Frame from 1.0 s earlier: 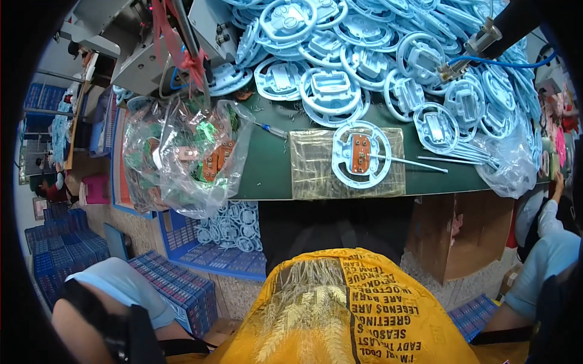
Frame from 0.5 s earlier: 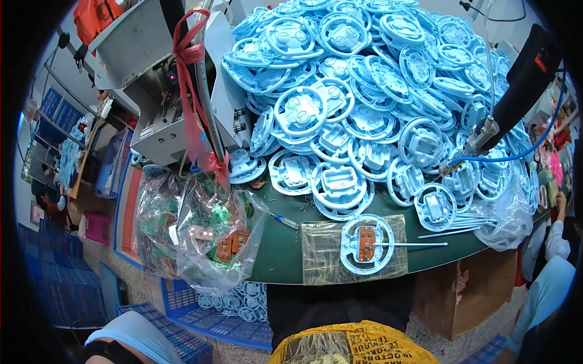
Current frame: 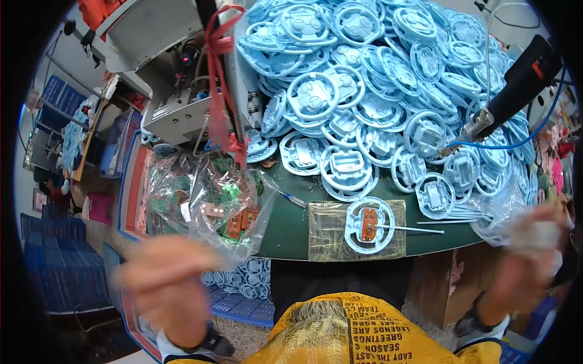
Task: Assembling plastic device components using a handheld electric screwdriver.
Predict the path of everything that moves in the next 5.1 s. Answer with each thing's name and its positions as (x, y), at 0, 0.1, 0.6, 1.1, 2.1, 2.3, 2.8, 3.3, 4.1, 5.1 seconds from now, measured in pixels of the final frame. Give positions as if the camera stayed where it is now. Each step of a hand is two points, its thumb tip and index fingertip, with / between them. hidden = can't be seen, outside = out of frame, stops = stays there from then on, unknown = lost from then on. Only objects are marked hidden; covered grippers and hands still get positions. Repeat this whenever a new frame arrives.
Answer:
light blue wheel housing with circuit board and antenna: (369, 225) (369, 225) (369, 225) (369, 225) (369, 225) (369, 225) (361, 232) (350, 239) stops
light blue wheel cover: (494, 173) (494, 173) (494, 173) (494, 173) (494, 173) (494, 173) (494, 173) (494, 173) (496, 157) (391, 228)
small white bottle: (533, 237) (428, 265) (336, 277) (184, 173) hidden hidden hidden hidden hidden hidden
left hand: (170, 305)/(180, 286) (296, 280)/(308, 258) (336, 284)/(347, 271) (182, 200)/(177, 188) (277, 268)/(275, 253) (347, 271)/(361, 249) (339, 264)/(355, 245) (333, 271)/(342, 252) (330, 256)/(338, 239) (338, 241)/(332, 212)
right hand: (488, 247)/(503, 227) (434, 270)/(447, 245) (349, 295)/(340, 281) (403, 265)/(401, 251) (434, 219)/(438, 209) (450, 208)/(454, 200) (456, 213)/(460, 201) (481, 182)/(487, 169) (501, 173)/(499, 177) (390, 258)/(386, 210)

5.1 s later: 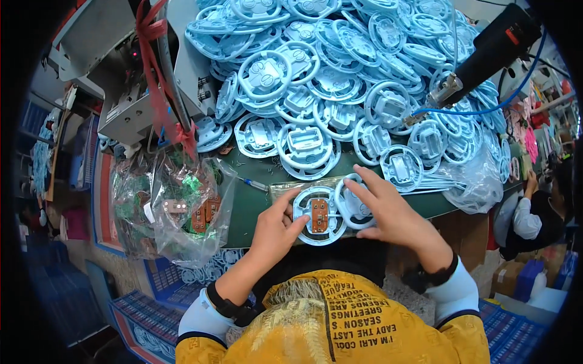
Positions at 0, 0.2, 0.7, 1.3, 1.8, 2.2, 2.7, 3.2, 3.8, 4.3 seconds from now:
light blue wheel cover: (357, 201) (355, 194) (355, 202) (322, 213) (319, 214) (320, 214) (319, 214) (323, 213) (321, 211) (326, 215)
black electric screwdriver: (485, 58) (485, 58) (485, 58) (485, 58) (485, 58) (485, 58) (485, 58) (487, 50) (518, 102) (448, 69)
left hand: (306, 220)/(297, 191) (306, 220)/(298, 192) (301, 222)/(300, 206) (303, 217)/(307, 203) (301, 218)/(307, 203) (301, 218)/(306, 203) (305, 215)/(307, 208) (297, 222)/(306, 210) (316, 232)/(312, 198) (327, 244)/(322, 204)
right hand: (361, 231)/(350, 184) (365, 228)/(349, 171) (353, 239)/(358, 170) (330, 246)/(326, 180) (326, 249)/(325, 183) (325, 247)/(324, 184) (322, 243)/(328, 189) (467, 69)/(464, 36) (510, 79)/(495, 27) (405, 68)/(407, 30)

